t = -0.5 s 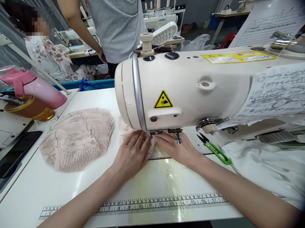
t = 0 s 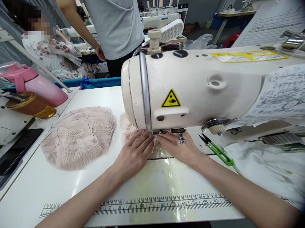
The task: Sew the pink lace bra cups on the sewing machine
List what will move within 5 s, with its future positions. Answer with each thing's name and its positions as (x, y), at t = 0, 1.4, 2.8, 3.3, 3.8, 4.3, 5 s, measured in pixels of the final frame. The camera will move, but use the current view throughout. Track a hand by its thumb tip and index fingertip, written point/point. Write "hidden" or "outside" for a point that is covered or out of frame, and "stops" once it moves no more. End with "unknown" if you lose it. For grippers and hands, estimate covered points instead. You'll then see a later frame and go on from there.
pink lace bra cup: (137, 134) (140, 137) (144, 142) (143, 140) (140, 137) (137, 134) (136, 132)
left hand: (149, 148)/(156, 141) (149, 157)/(147, 161) (149, 157)/(156, 139) (149, 155)/(155, 139) (148, 153)/(157, 139) (149, 150)/(155, 144) (146, 144)/(149, 143)
right hand: (170, 137)/(158, 137) (158, 158)/(156, 162) (156, 156)/(154, 159) (163, 149)/(156, 154) (165, 143)/(160, 148) (161, 146)/(158, 151) (160, 143)/(154, 146)

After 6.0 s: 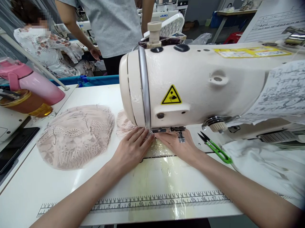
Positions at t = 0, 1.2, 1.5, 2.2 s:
left hand: (148, 144)/(154, 136) (149, 143)/(153, 134) (149, 143)/(152, 132) (149, 143)/(150, 131)
right hand: (163, 135)/(153, 135) (156, 145)/(152, 135) (155, 145)/(151, 133) (159, 139)/(156, 131)

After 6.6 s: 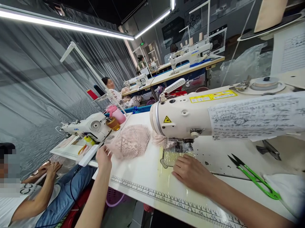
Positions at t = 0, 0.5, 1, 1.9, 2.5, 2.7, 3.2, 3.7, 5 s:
pink lace bra cup: (127, 143) (118, 132) (110, 119) (168, 180) (168, 164) (168, 163) (166, 160) (165, 159) (166, 156)

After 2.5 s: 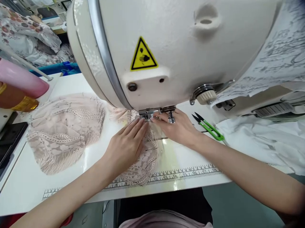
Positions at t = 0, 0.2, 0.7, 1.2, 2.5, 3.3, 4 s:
pink lace bra cup: (141, 153) (140, 151) (137, 145) (134, 143) (137, 144) (135, 133) (133, 127)
left hand: (143, 138)/(149, 123) (146, 138)/(151, 123) (145, 134)/(148, 121) (143, 132)/(147, 119) (142, 141)/(147, 133) (145, 159)/(142, 146) (142, 139)/(143, 140)
right hand: (163, 119)/(154, 119) (162, 119)/(153, 119) (163, 124)/(150, 117) (159, 123)/(146, 114) (158, 132)/(152, 135) (154, 140)/(153, 139) (156, 136)/(153, 140)

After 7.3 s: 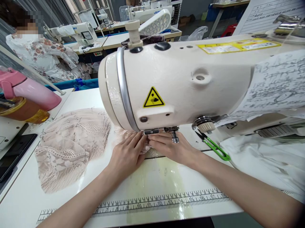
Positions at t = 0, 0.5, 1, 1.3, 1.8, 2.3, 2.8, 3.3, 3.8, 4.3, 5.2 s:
pink lace bra cup: (136, 137) (135, 137) (132, 135) (131, 133) (131, 131) (133, 136) (133, 136) (133, 134) (133, 133) (133, 132) (129, 132)
left hand: (144, 148)/(148, 135) (145, 148)/(150, 137) (144, 146)/(147, 146) (141, 146)/(146, 145) (139, 149)/(149, 135) (142, 149)/(150, 138) (143, 148)/(149, 135) (145, 148)/(151, 135) (146, 147)/(152, 135) (144, 148)/(152, 139) (140, 148)/(148, 138)

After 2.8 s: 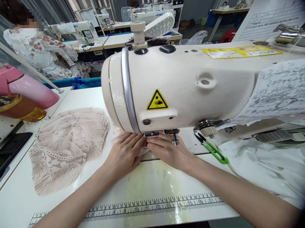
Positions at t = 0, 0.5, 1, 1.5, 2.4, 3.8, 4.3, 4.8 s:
right hand: (156, 143)/(150, 148) (164, 141)/(152, 143) unknown

